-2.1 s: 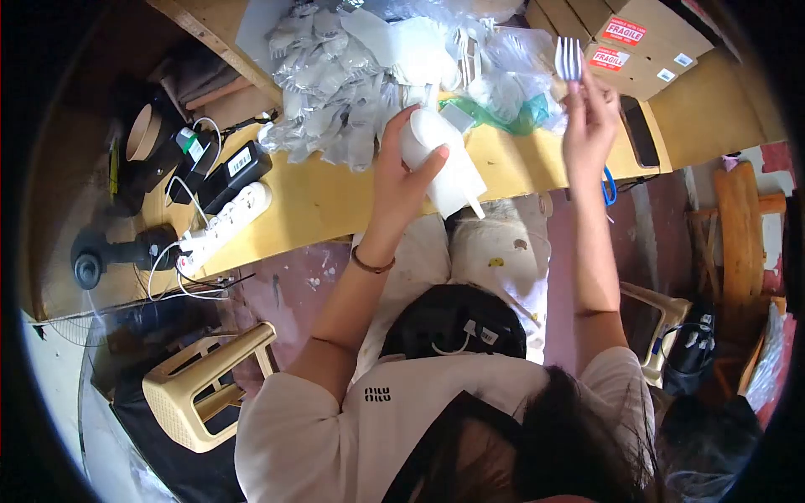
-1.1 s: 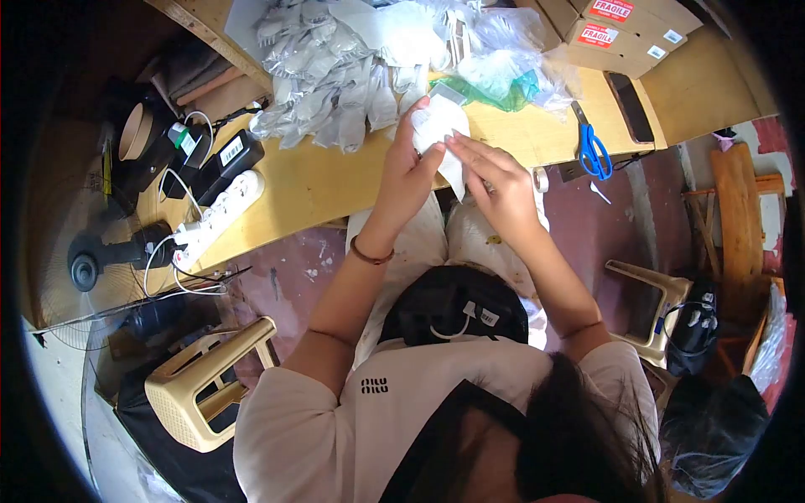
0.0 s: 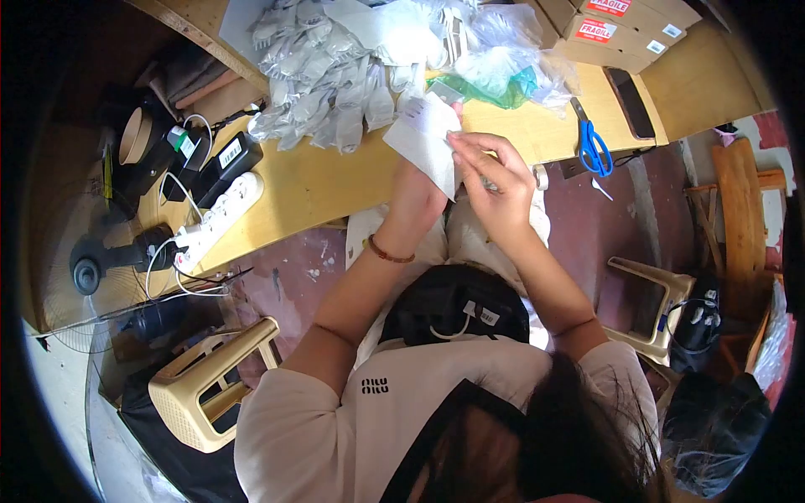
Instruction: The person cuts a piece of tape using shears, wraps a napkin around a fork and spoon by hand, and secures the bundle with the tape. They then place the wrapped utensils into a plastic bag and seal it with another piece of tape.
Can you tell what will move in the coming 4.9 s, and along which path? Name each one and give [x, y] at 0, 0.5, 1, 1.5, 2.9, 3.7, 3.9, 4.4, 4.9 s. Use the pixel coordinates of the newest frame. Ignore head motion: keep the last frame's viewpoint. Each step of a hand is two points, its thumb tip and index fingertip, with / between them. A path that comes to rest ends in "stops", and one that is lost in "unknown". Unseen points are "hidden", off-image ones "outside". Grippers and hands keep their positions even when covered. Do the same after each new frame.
white plastic fork: [430, 128] [431, 126] [425, 126] [426, 127] [437, 148] [467, 143] [513, 137] [515, 129] [512, 122]
white paper napkin with plastic spoon: [426, 137] [425, 135] [430, 129] [444, 134] [446, 153] [470, 150] [513, 139] [515, 131] [512, 124]
left hand: [425, 126]/[439, 103] [421, 129]/[441, 99] [416, 127]/[424, 98] [405, 121]/[417, 96] [424, 113]/[445, 131] [396, 101]/[428, 99] [420, 127]/[415, 111] [412, 131]/[416, 119] [440, 121]/[438, 109]
right hand: [463, 157]/[453, 137] [461, 156]/[451, 134] [456, 154]/[448, 136] [455, 178]/[468, 161] [457, 172]/[453, 161] [484, 166]/[476, 162] [521, 153]/[509, 146] [524, 143]/[511, 135] [518, 140]/[505, 131]

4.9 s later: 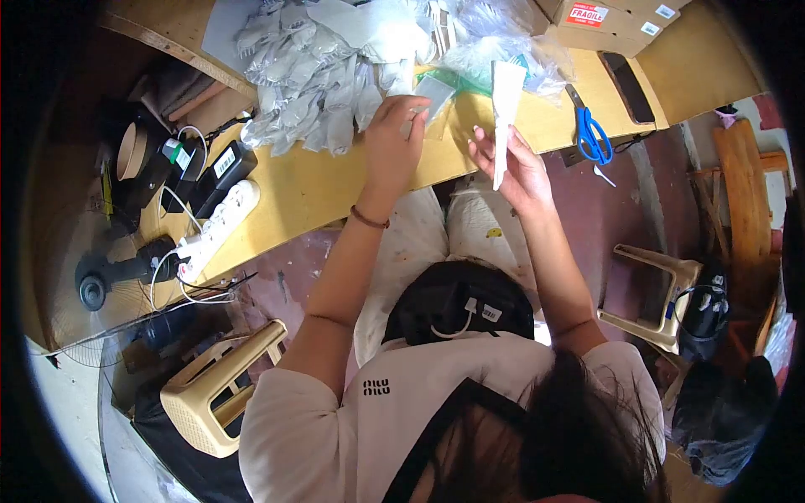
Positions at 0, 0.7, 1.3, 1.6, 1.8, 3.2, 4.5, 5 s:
white plastic fork: [504, 113] [518, 115] [541, 88] [525, 107] [483, 157] [474, 200] [472, 199] [595, 88]
white paper napkin with plastic spoon: [504, 116] [518, 120] [541, 90] [525, 109] [488, 163] [478, 204] [476, 202] [593, 91]
small clear plastic bag: [428, 103] [434, 100] [471, 130] [472, 135] [450, 135] [455, 132] [456, 132] [461, 151]
left hand: [430, 117]/[427, 105] [437, 113]/[430, 86] [480, 159]/[481, 135] [422, 122]/[457, 133] [432, 111]/[465, 128] [446, 113]/[449, 109] [455, 115]/[457, 110] [464, 146]/[450, 129]
right hand: [512, 132]/[498, 124] [520, 145]/[505, 132] [545, 111]/[526, 95] [527, 132]/[505, 123] [495, 181]/[487, 171] [495, 221]/[499, 215] [493, 220]/[495, 215] [586, 122]/[579, 96]

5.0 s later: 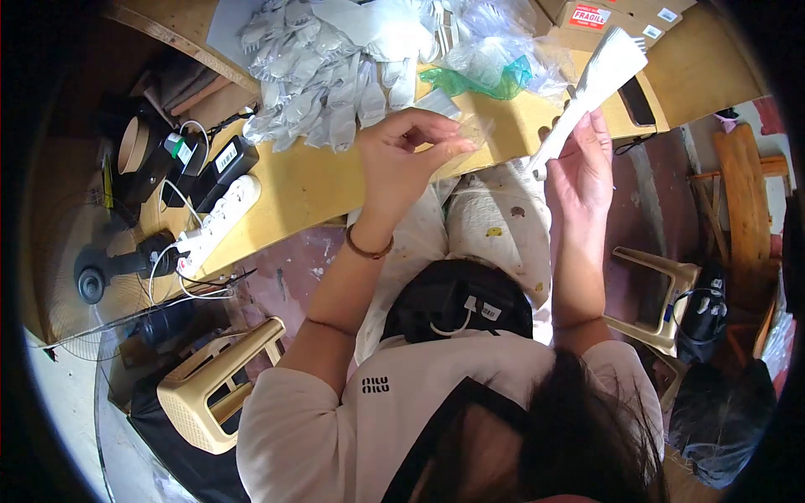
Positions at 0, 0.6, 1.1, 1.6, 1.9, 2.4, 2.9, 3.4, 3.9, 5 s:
white plastic fork: [596, 88] [573, 56] [517, 63] [491, 69] [490, 75] [487, 88] [507, 106] [481, 132] [480, 129] [471, 135]
white paper napkin with plastic spoon: [594, 91] [563, 62] [515, 71] [491, 78] [488, 85] [484, 97] [501, 114] [477, 148] [474, 144] [469, 148]
small clear plastic bag: [463, 148] [457, 179] [453, 198] [453, 200] [452, 191] [455, 183] [460, 181] [463, 180] [463, 172] [461, 167]
left hand: [466, 143]/[453, 126] [476, 165]/[468, 146] [477, 173]/[470, 155] [474, 165]/[473, 154] [469, 151]/[468, 139] [470, 140]/[473, 131] [472, 154]/[474, 139] [476, 142]/[481, 130] [477, 150]/[463, 115] [464, 140]/[446, 111]
right hand: [586, 121]/[580, 95] [543, 102]/[555, 70] [512, 120]/[514, 92] [494, 119]/[497, 82] [488, 116]/[489, 87] [481, 126]/[486, 90] [539, 73]/[540, 32] [510, 107]/[498, 76] [506, 115]/[500, 90] [498, 115]/[492, 91]

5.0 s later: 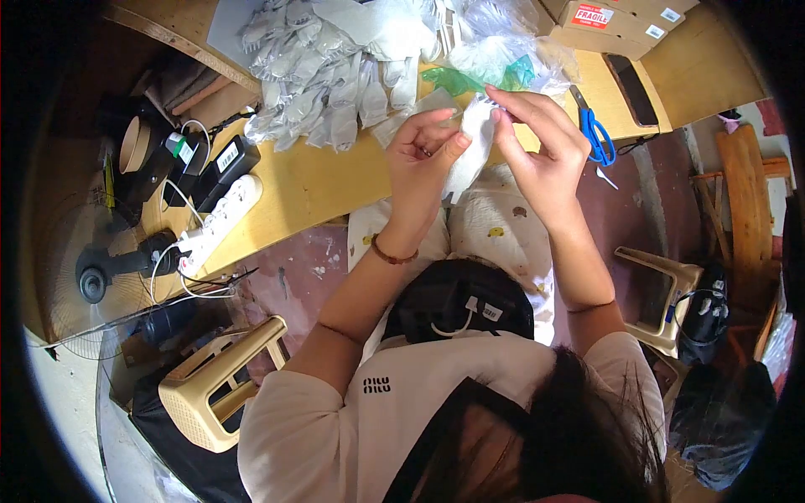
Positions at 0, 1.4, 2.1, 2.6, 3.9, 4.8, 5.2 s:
white paper napkin with plastic spoon: [470, 148] [472, 141] [467, 148] [465, 151] [465, 180] [469, 146] [469, 149]
small clear plastic bag: [463, 167] [466, 156] [463, 157] [463, 156] [470, 170] [469, 148] [476, 139]
left hand: [465, 140]/[448, 111] [452, 141]/[465, 133] [462, 155]/[468, 143] [456, 159]/[461, 138] [463, 149]/[462, 142] [475, 167]/[471, 155] [470, 169]/[471, 159]
right hand: [500, 115]/[494, 91] [504, 105]/[500, 81] [499, 111]/[496, 96] [503, 124]/[503, 116] [513, 121]/[515, 109] [492, 120]/[490, 110] [528, 83]/[531, 70]

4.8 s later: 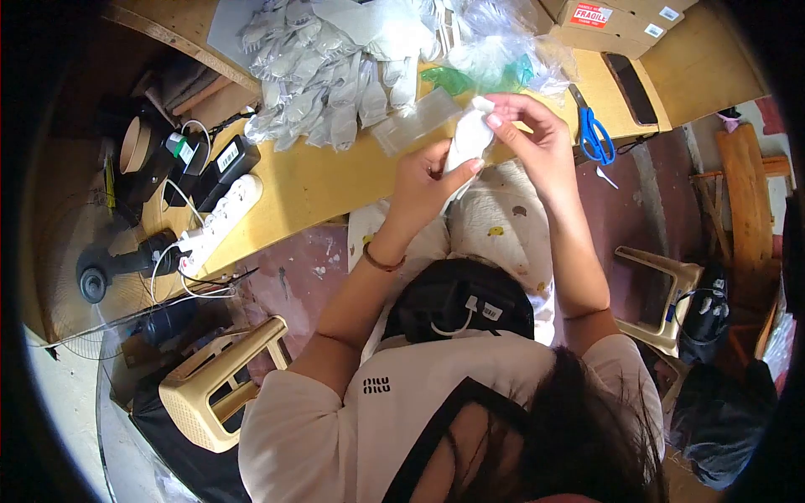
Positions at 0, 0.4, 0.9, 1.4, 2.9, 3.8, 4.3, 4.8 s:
white paper napkin with plastic spoon: [468, 145] [469, 148] [481, 160] [479, 151] [470, 134] [443, 115] stops
small clear plastic bag: [468, 147] [475, 138] [482, 155] [479, 151] [470, 134] [445, 129] stops
blue-handled scissors: [591, 128] [591, 128] [591, 128] [591, 128] [591, 128] [591, 128] [599, 134] [629, 191]
small roll of clear tape: hidden hidden hidden hidden hidden [534, 170] [543, 165] [551, 183]
left hand: [474, 166]/[470, 154] [469, 168]/[470, 158] [462, 170]/[469, 162] [475, 171]/[480, 164] [468, 145]/[468, 133] [478, 233]/[502, 218] [544, 169]/[532, 155] [548, 166]/[544, 167]
right hand: [490, 119]/[489, 108] [526, 81]/[529, 68] [515, 101]/[520, 104] [485, 130]/[470, 115] [503, 120]/[488, 114] [527, 161]/[517, 137] [595, 153]/[604, 139] [648, 218]/[640, 205]

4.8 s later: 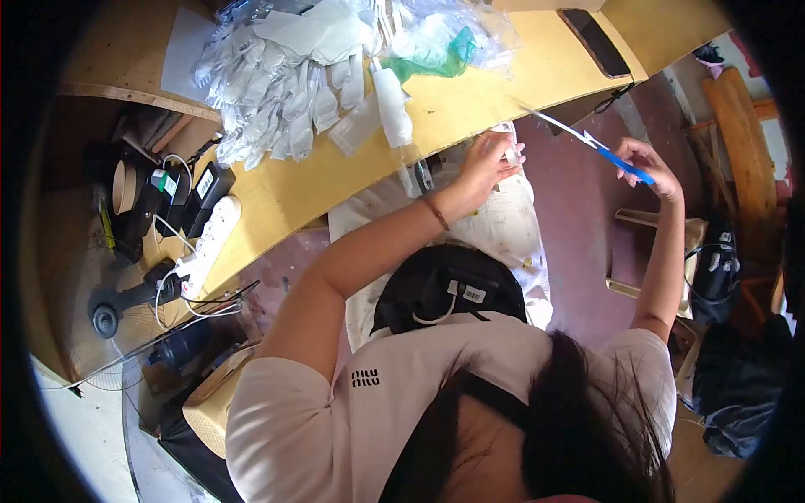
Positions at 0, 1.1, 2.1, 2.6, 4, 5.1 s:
blue-handled scissors: [597, 147] [578, 139] [554, 84] [544, 75] stops
small roll of clear tape: [512, 153] [520, 195] [463, 173] [461, 173] [469, 160] hidden
piece of clear tape: hidden hidden [492, 131] [491, 128] [521, 127] [497, 118]
left hand: [510, 136]/[508, 138] [519, 169]/[525, 174] [484, 177]/[492, 167] [488, 176]/[490, 165] [484, 169]/[479, 143] [404, 150]/[405, 140]
right hand: [630, 175]/[621, 162] [609, 148]/[600, 140] [560, 110]/[569, 97] [488, 139]/[481, 136] [522, 131]/[523, 124] [503, 125]/[502, 126]

